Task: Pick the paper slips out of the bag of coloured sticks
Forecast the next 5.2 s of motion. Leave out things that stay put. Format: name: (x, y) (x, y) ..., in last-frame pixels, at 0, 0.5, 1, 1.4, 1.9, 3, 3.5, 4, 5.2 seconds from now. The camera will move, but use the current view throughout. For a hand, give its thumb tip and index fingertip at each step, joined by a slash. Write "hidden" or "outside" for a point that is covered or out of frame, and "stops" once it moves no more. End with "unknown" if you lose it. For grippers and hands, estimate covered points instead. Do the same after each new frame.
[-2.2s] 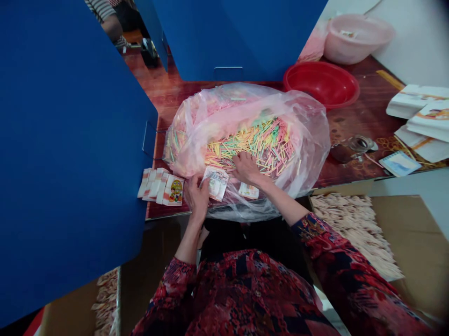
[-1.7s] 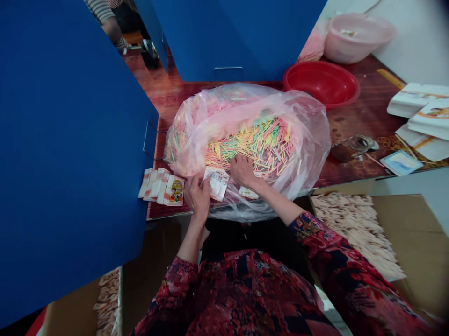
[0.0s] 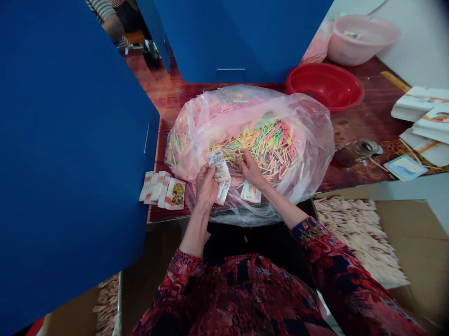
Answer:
small white printed packet: (220, 166) (217, 168) (218, 175) (225, 178) (234, 179) (235, 184) (238, 188) (241, 189) (246, 185)
left hand: (216, 164)/(212, 166) (214, 167)/(211, 168) (218, 172)/(215, 172) (225, 174)/(222, 174) (233, 178)/(229, 178) (229, 179)/(231, 184) (232, 182)/(233, 180) (234, 182)/(236, 180) (237, 181)/(238, 179)
right hand: (238, 161)/(234, 156) (238, 163)/(239, 164) (240, 157)/(242, 149) (240, 163)/(243, 156) (239, 161)/(243, 159) (234, 172)/(243, 178) (257, 156)/(262, 158) (252, 155)/(253, 158) (247, 170)/(248, 173)

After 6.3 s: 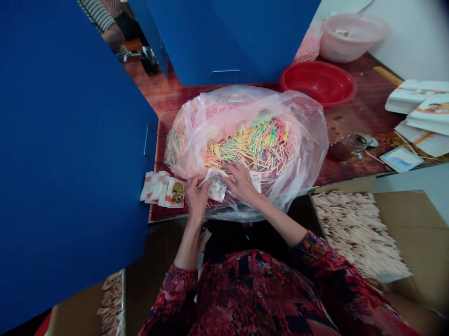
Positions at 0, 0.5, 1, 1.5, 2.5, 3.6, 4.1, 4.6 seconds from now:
small white printed packet: (215, 180) (225, 179) (226, 174) (221, 174) (218, 170) (221, 150) (217, 152) (224, 160)
left hand: (208, 181)/(206, 181) (217, 177)/(220, 183) (217, 175)/(220, 180) (213, 175)/(216, 179) (212, 171)/(216, 176) (215, 149)/(220, 153) (214, 152)/(218, 153) unknown
right hand: (222, 177)/(219, 172) (227, 169)/(236, 179) (261, 148)/(251, 147) (256, 143)/(252, 144) unknown

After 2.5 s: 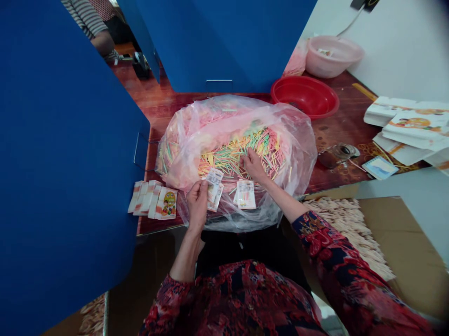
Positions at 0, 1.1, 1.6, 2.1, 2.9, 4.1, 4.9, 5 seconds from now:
small white printed packet: (213, 182) (216, 161) (212, 163) (219, 171) (233, 184) (234, 181) (241, 195) (242, 195)
left hand: (206, 181)/(210, 186) (210, 158)/(214, 163) (209, 161)/(213, 163) unknown

